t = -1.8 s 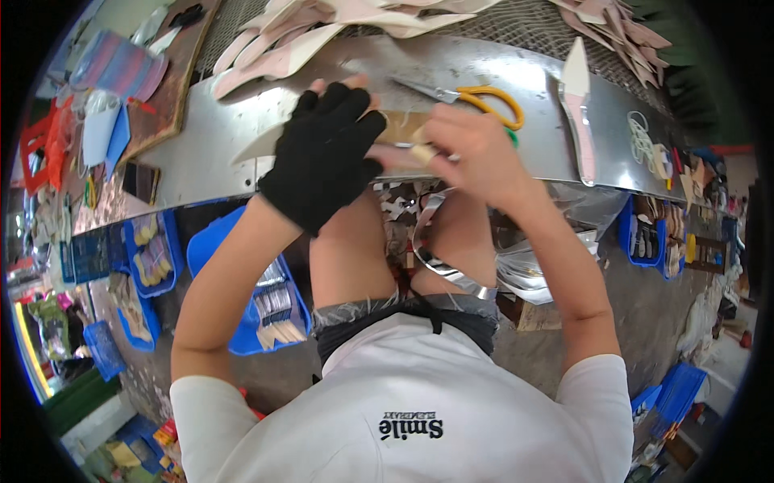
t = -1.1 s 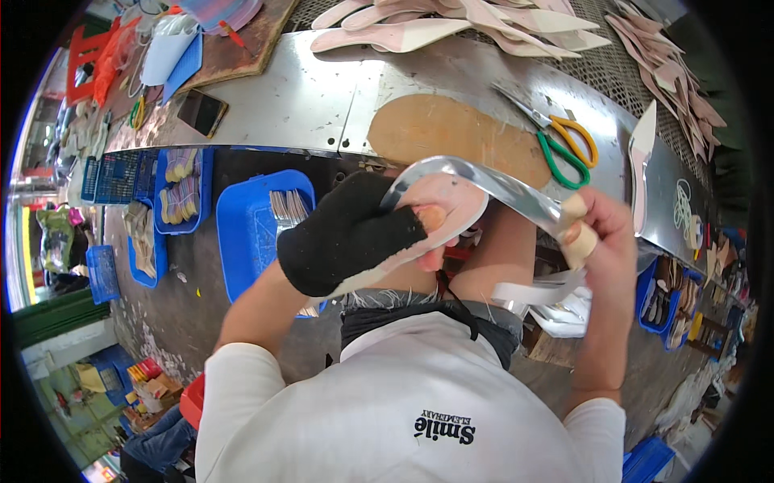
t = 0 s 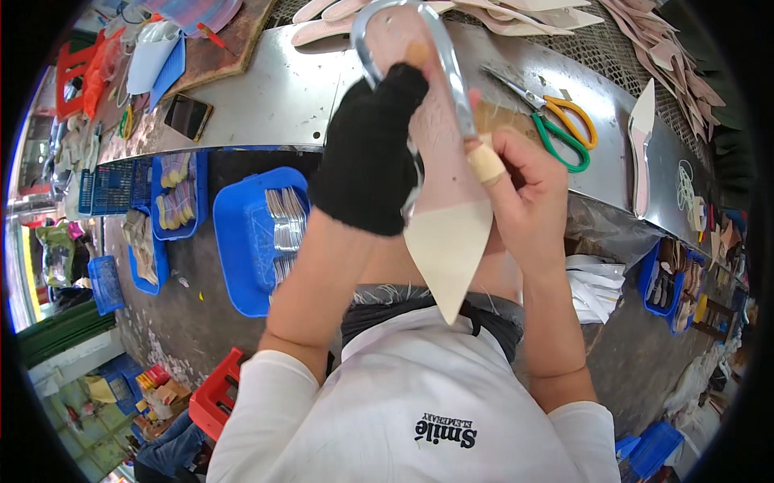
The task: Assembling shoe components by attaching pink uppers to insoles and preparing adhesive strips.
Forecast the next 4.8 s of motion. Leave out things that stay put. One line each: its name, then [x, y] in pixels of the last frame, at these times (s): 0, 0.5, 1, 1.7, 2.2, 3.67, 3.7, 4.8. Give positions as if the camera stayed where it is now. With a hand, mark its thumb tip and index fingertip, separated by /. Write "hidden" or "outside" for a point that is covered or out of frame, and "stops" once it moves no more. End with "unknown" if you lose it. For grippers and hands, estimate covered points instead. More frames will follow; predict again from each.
pink and cream pointed insole: [441, 175] [420, 173] [305, 202] [429, 161] [446, 166] [475, 196] [477, 199] [485, 219]
green and yellow handled scissors: [547, 112] [547, 112] [523, 98] [508, 259] [493, 259] [571, 150] stops
long silver trim strip: [457, 97] [471, 147] [438, 166] [431, 99] [462, 120] [531, 268] stops
left hand: [405, 61]/[433, 70] [418, 109]/[447, 117] [299, 105]/[313, 112] [367, 105]/[411, 99] [394, 118]/[429, 114] [475, 164]/[464, 169] [478, 171]/[465, 177] [492, 218]/[470, 206]
right hand: [467, 156]/[467, 155] [499, 160]/[489, 145] [537, 123]/[528, 107] [477, 266]/[495, 238] [460, 240]/[488, 221] [500, 176]/[518, 188] [500, 176]/[521, 190] [520, 96]/[493, 100]

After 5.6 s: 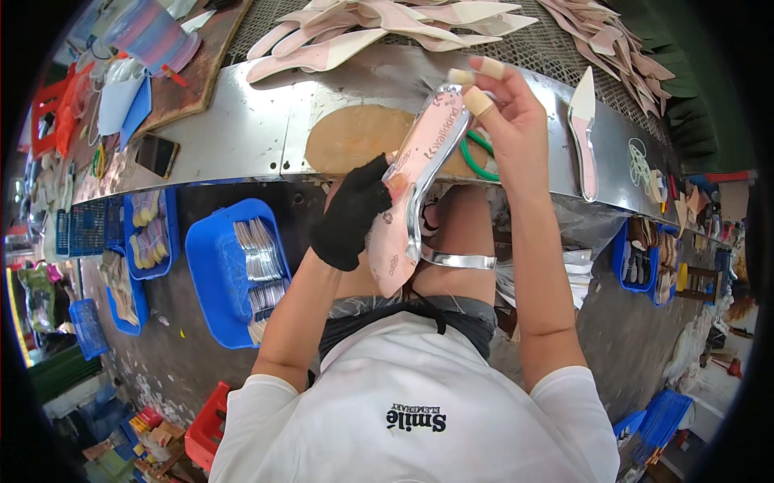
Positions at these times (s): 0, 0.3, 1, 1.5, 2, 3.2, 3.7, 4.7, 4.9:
pink and cream pointed insole: [411, 187] [441, 167] [432, 181] [399, 157] [497, 105] [587, 131] stops
pink and cream pointed insole: hidden hidden hidden hidden hidden hidden hidden outside [268, 14]
long silver trim strip: [460, 260] [460, 260] [460, 260] [460, 260] [482, 249] [293, 167] [336, 165] [463, 156] [462, 162]
left hand: [396, 181]/[400, 158] [434, 219]/[436, 195] [421, 228]/[422, 200] [387, 163]/[393, 150] [377, 166]/[421, 173] [126, 91]/[136, 84] [187, 36]/[214, 33] outside outside
right hand: [467, 92]/[469, 63] [465, 110]/[505, 68] [477, 73]/[477, 75] [423, 182]/[422, 196] [522, 150]/[526, 142] [396, 231]/[394, 233] [519, 272]/[519, 254] [470, 109]/[463, 110] [482, 102]/[478, 98]

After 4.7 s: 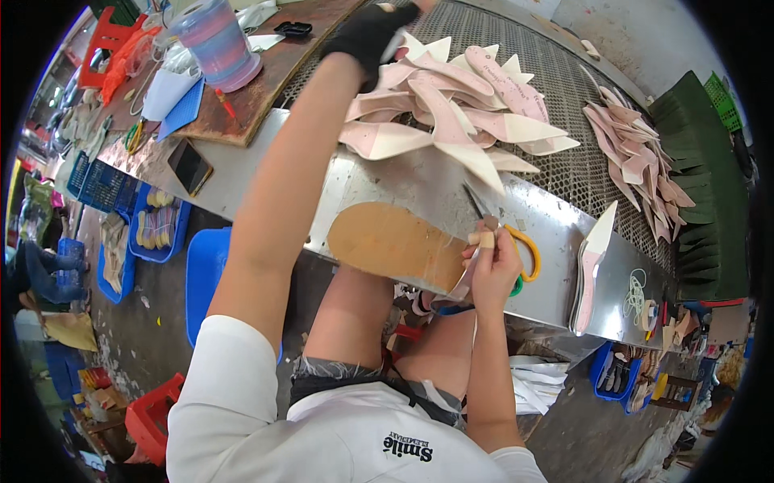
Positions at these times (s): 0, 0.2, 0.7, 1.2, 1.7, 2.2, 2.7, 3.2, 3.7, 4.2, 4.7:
pink and cream pointed insole: [397, 42] [322, 95] [385, 222] [398, 245] [400, 247] [394, 246] [404, 256] [412, 262] [415, 261] [432, 270] [435, 289]
long silver trim strip: [466, 284] [464, 287] [422, 315] [453, 326] [440, 303] [399, 223] [459, 293] [423, 241] [433, 255] [459, 268] [452, 280]
left hand: [414, 9]/[412, 22] [343, 85]/[356, 82] [396, 282]/[399, 264] [375, 230]/[374, 206] [382, 229]/[382, 206] [386, 229]/[381, 204] [384, 225]/[396, 212] [394, 242]/[414, 231] [404, 240]/[420, 227] [427, 262]/[441, 242] [432, 282]/[439, 265]
right hand: [485, 235]/[479, 233] [499, 233]/[496, 227] [424, 289]/[424, 278] [464, 273]/[461, 263] [415, 226]/[419, 218] [416, 233]/[415, 224] [430, 234]/[426, 229] [433, 250]/[439, 243] [453, 263]/[450, 249] [482, 278]/[482, 268] [475, 294]/[483, 287]

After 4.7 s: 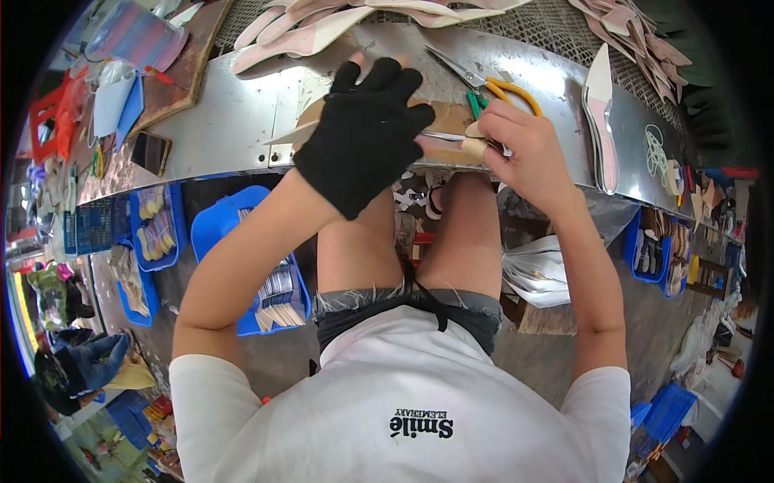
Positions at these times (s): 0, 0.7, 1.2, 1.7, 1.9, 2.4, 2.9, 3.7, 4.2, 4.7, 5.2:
pink and cream pointed insole: [426, 150] [363, 246] [338, 183] [322, 184] [347, 190] [324, 183] [272, 233] [351, 170] [368, 166] [385, 174] [409, 201]
green and yellow handled scissors: [486, 91] [486, 91] [486, 91] [486, 91] [486, 91] [486, 91] [485, 94] [416, 248] [455, 103] stops
long silver trim strip: [445, 138] [448, 194] [401, 136] [338, 135] [360, 109] [377, 156] [358, 140] [347, 109] hidden hidden hidden
left hand: [421, 143]/[421, 119] [361, 265]/[351, 279] [307, 145]/[343, 125] [259, 117]/[295, 82] [335, 123]/[352, 79] [297, 134]/[337, 127] [240, 155]/[262, 162] [290, 133]/[325, 114] [331, 124]/[363, 121] [384, 132]/[388, 128] [425, 184]/[412, 185]
right hand: [478, 147]/[484, 136] [515, 218]/[512, 209] [409, 198]/[425, 195] [377, 175]/[389, 164] [378, 160]/[381, 156] [401, 164]/[393, 152] [500, 112]/[509, 91] [390, 228]/[415, 203] [452, 131]/[454, 124] [411, 165]/[429, 178] [425, 128]/[448, 141]

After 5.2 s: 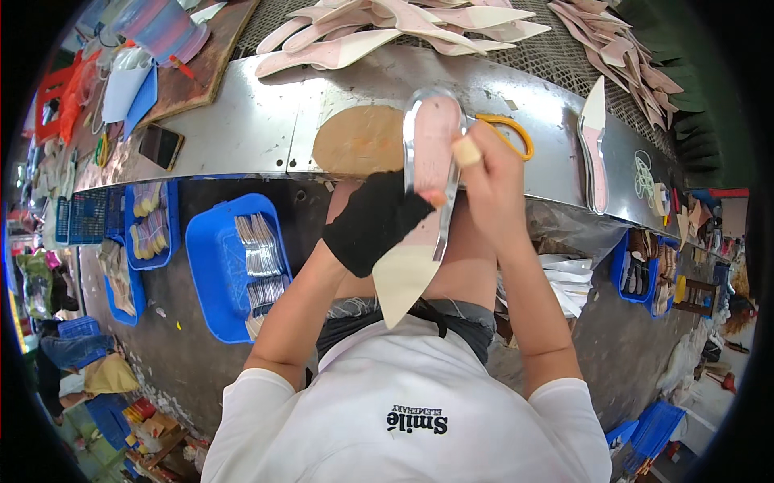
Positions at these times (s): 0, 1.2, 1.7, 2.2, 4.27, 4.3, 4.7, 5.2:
pink and cream pointed insole: [426, 211] [445, 184] [421, 189] [447, 143] [599, 143] stops
pink and cream pointed insole: hidden hidden hidden hidden hidden hidden outside [352, 121]
long silver trim strip: hidden [442, 285] hidden hidden [410, 134] [399, 132] [360, 135] [402, 193]
left hand: [442, 196]/[426, 198] [400, 155]/[435, 156] [411, 172]/[417, 152] [437, 199]/[429, 181] [394, 136]/[407, 137] [390, 134]/[403, 136] [373, 82]/[369, 61] [371, 228]/[387, 241]
right hand: [445, 147]/[462, 160] [479, 94]/[474, 107] [464, 114]/[471, 81] [426, 140]/[497, 61] [494, 138]/[495, 120] [473, 135]/[473, 116] outside [370, 171]/[362, 140]

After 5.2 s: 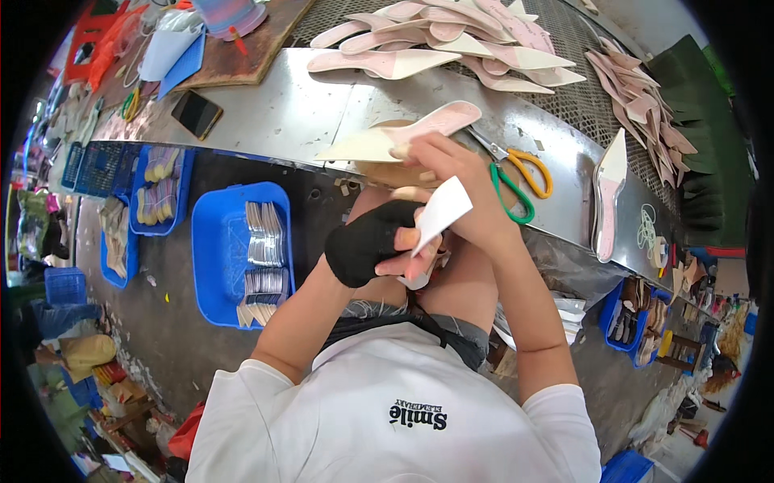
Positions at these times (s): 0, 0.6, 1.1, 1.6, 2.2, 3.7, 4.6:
pink and cream pointed insole: [405, 136] [410, 153] [410, 153] [410, 153] [438, 156] [409, 152] [439, 164]
green and yellow handled scissors: [508, 167] [508, 167] [508, 167] [526, 156] [532, 144] stops
long silver trim strip: [441, 211] [470, 146] [362, 188] [471, 225] [487, 220] [417, 128] [450, 150]
left hand: [413, 237]/[420, 252] [456, 107]/[457, 99] [258, 18]/[267, 20] [478, 202]/[480, 197] [426, 168]/[452, 137] [404, 138]/[406, 121] [425, 150]/[440, 141]
right hand: [411, 186]/[410, 156] [466, 184]/[455, 174] [432, 315]/[432, 313] [520, 177]/[533, 152] [526, 167]/[522, 166] [439, 140]/[439, 128] [464, 162]/[466, 158]

